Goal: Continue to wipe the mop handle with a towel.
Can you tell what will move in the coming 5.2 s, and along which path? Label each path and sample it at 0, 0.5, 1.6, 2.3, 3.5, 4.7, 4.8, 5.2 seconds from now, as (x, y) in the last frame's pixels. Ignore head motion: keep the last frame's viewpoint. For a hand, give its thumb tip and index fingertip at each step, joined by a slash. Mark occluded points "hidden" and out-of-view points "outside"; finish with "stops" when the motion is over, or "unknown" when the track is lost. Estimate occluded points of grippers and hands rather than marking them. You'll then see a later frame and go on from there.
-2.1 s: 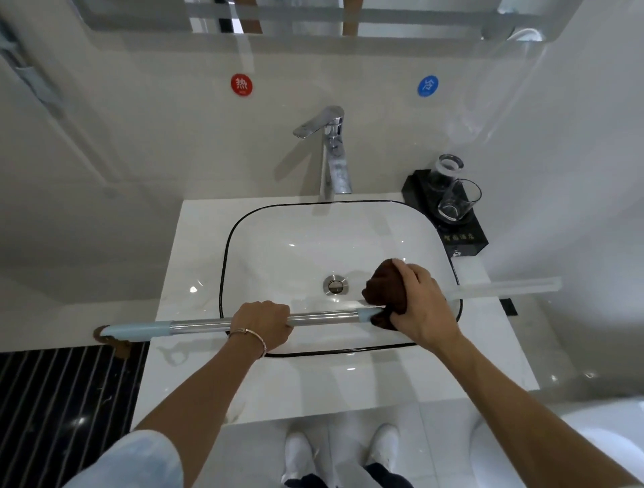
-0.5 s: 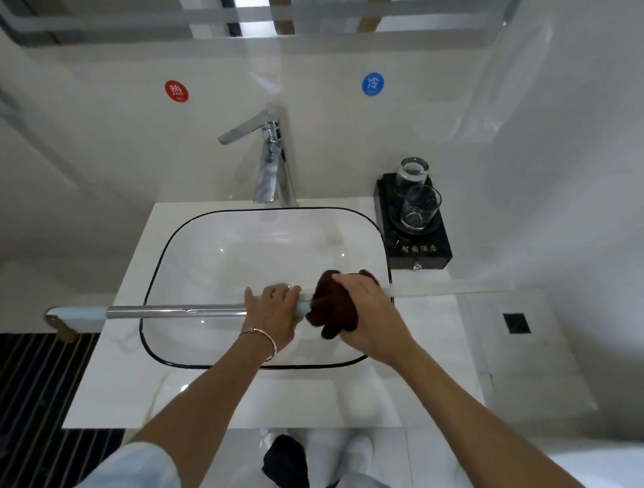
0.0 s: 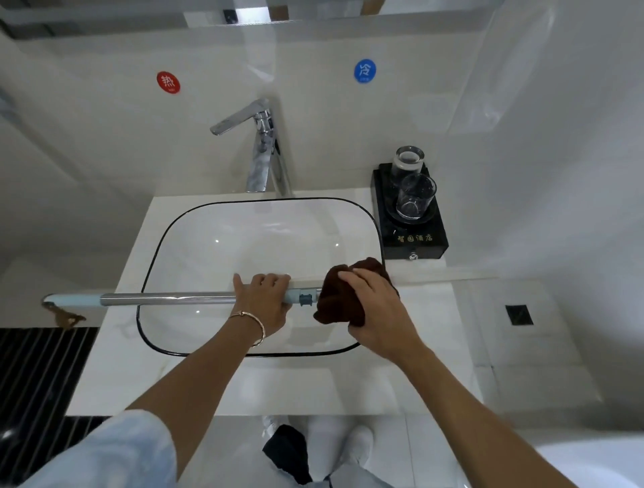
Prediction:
steel mop with light blue grip and brown loop: (267, 297) (268, 292) (265, 288) (260, 291) (271, 297) (254, 281) stops
dark brown towel: (344, 294) (356, 286) (400, 276) (476, 266) (274, 274) (255, 250) (255, 260) (222, 284)
left hand: (289, 299)/(289, 274) (289, 295)/(290, 273) (290, 294)/(291, 274) (284, 297)/(286, 275) (179, 328)/(173, 310) (178, 288)/(200, 277) (178, 291)/(199, 278) (196, 285)/(198, 279)
right hand: (355, 324)/(345, 276) (361, 312)/(355, 265) (401, 302)/(402, 251) (467, 293)/(484, 244) (275, 294)/(279, 252) (252, 276)/(263, 224) (250, 288)/(263, 236) (219, 317)/(217, 266)

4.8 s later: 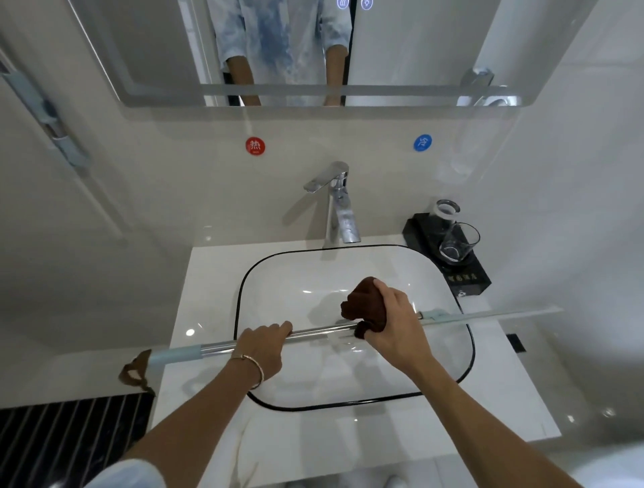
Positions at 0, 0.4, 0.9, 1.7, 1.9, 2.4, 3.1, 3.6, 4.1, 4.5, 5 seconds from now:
steel mop with light blue grip and brown loop: (347, 326) (349, 328) (347, 330) (344, 332) (351, 330) (357, 332) stops
dark brown towel: (364, 305) (329, 331) (363, 314) (316, 327) (368, 312) (421, 316) (448, 323) (472, 320) (507, 316) (508, 322) (488, 326)
left hand: (271, 342)/(287, 327) (289, 334)/(285, 328) (293, 337)/(289, 331) (290, 338)/(287, 336) (289, 353)/(285, 342) (364, 349)/(347, 316) (380, 337)/(377, 314) (371, 358)/(376, 325) (370, 356)/(378, 321) stops
right hand: (362, 332)/(370, 282) (326, 364)/(326, 313) (357, 335)/(363, 296) (319, 355)/(319, 307) (363, 333)/(375, 290) (414, 343)/(426, 299) (455, 347)/(450, 304) (478, 339)/(470, 303) (508, 338)/(514, 295) (516, 345)/(511, 299) (500, 346)/(488, 305)

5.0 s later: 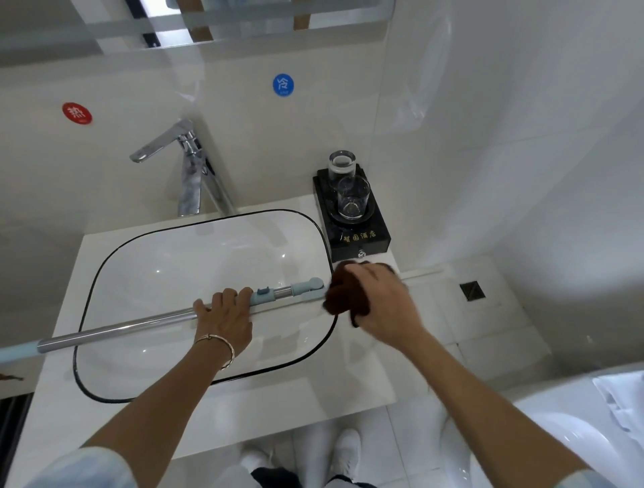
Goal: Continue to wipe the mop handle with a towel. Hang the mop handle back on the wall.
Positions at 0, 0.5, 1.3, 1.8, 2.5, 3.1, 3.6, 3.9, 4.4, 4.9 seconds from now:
steel mop with light blue grip and brown loop: (223, 306) (224, 306) (227, 307) (212, 313) (207, 321) (248, 257) (325, 239) (297, 269) (352, 286) (333, 307)
dark brown towel: (347, 291) (324, 297) (231, 294) (195, 309) outside (92, 323) (392, 299) (376, 316) (382, 347) (382, 347)
left hand: (236, 329)/(242, 299) (234, 332)/(241, 299) (255, 325)/(253, 285) (141, 333)/(137, 319) (127, 335)/(136, 327) (207, 272)/(212, 261) (279, 258)/(273, 254) (258, 290)/(248, 285) (285, 301)/(273, 293) (175, 355)/(177, 339)
right hand: (360, 311)/(348, 268) (337, 318)/(327, 277) (288, 315)/(295, 266) (270, 326)/(271, 280) (146, 364)/(147, 314) (270, 295)/(265, 231) (370, 316)/(387, 271) (352, 333)/(361, 307) (303, 299)/(292, 288) (284, 317)/(269, 300)

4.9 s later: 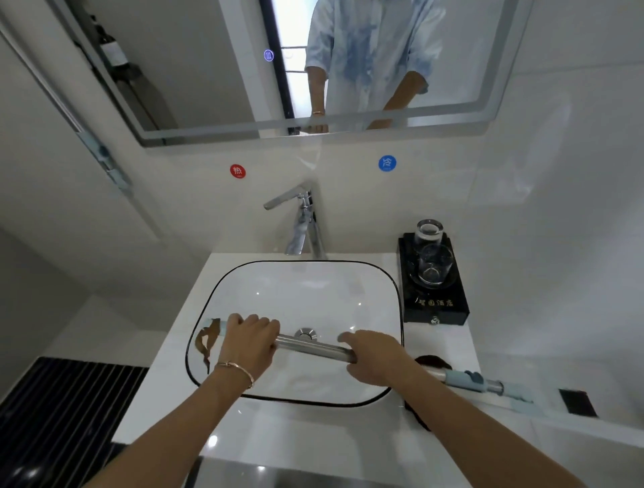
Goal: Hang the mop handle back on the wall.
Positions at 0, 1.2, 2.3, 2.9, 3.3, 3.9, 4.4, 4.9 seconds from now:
steel mop with light blue grip and brown loop: (397, 364) (206, 279) (68, 283) (106, 275) outside outside outside outside
left hand: (258, 365)/(265, 351) outside outside outside outside outside outside outside
right hand: (350, 359)/(340, 340) (69, 276)/(37, 253) outside (19, 278)/(32, 268) outside outside outside outside

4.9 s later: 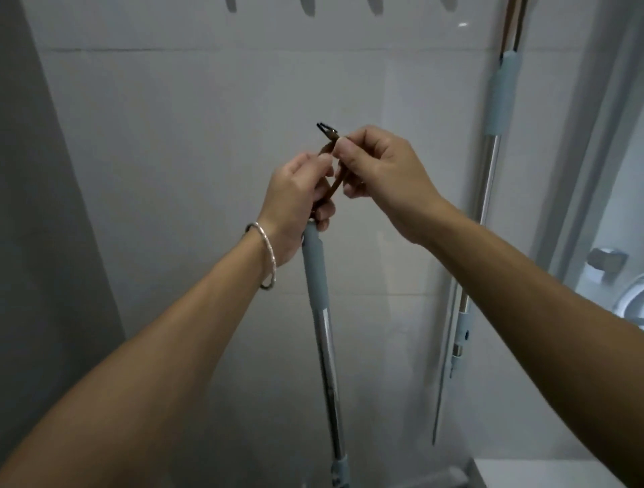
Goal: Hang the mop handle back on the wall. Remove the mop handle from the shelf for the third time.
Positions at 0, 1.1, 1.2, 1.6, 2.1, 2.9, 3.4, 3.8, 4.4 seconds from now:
steel mop with light blue grip and brown loop: (333, 413) (420, 165) (418, 161) (397, 198) (397, 245) (395, 278) (398, 282) (407, 281) (407, 281)
left hand: (329, 163)/(325, 178) outside outside outside (363, 315)/(360, 316) (388, 418)/(378, 392) (418, 430)/(394, 402) (392, 422)/(383, 412) outside
right hand: (338, 144)/(337, 157) outside outside outside (386, 298)/(383, 301) (413, 374)/(413, 371) (392, 379)/(401, 363) (419, 395)/(423, 378) outside

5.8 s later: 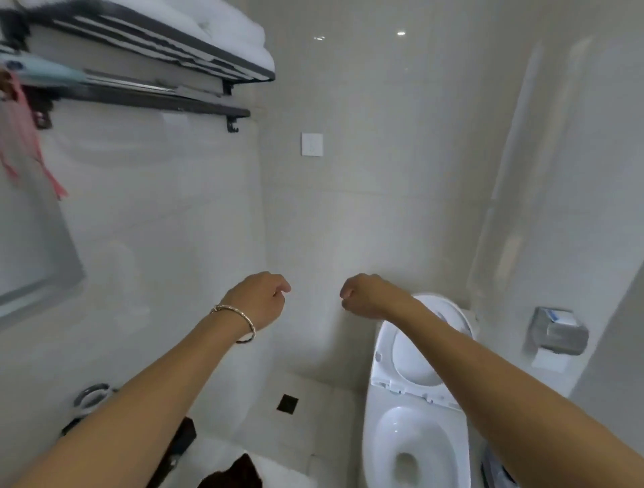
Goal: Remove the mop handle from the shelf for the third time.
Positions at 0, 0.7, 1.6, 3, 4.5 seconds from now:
steel mop with light blue grip and pink loop: (126, 85) (126, 85) (146, 89) (155, 84) (146, 89)
left hand: (275, 290)/(289, 289) (114, 87)/(103, 70) (69, 78)/(47, 61) (59, 57)/(44, 39) (76, 72)/(52, 62)
right hand: (351, 300)/(343, 306) (210, 172)/(200, 170) (212, 183)/(203, 184) (212, 198)/(204, 199) (167, 77)/(175, 69)

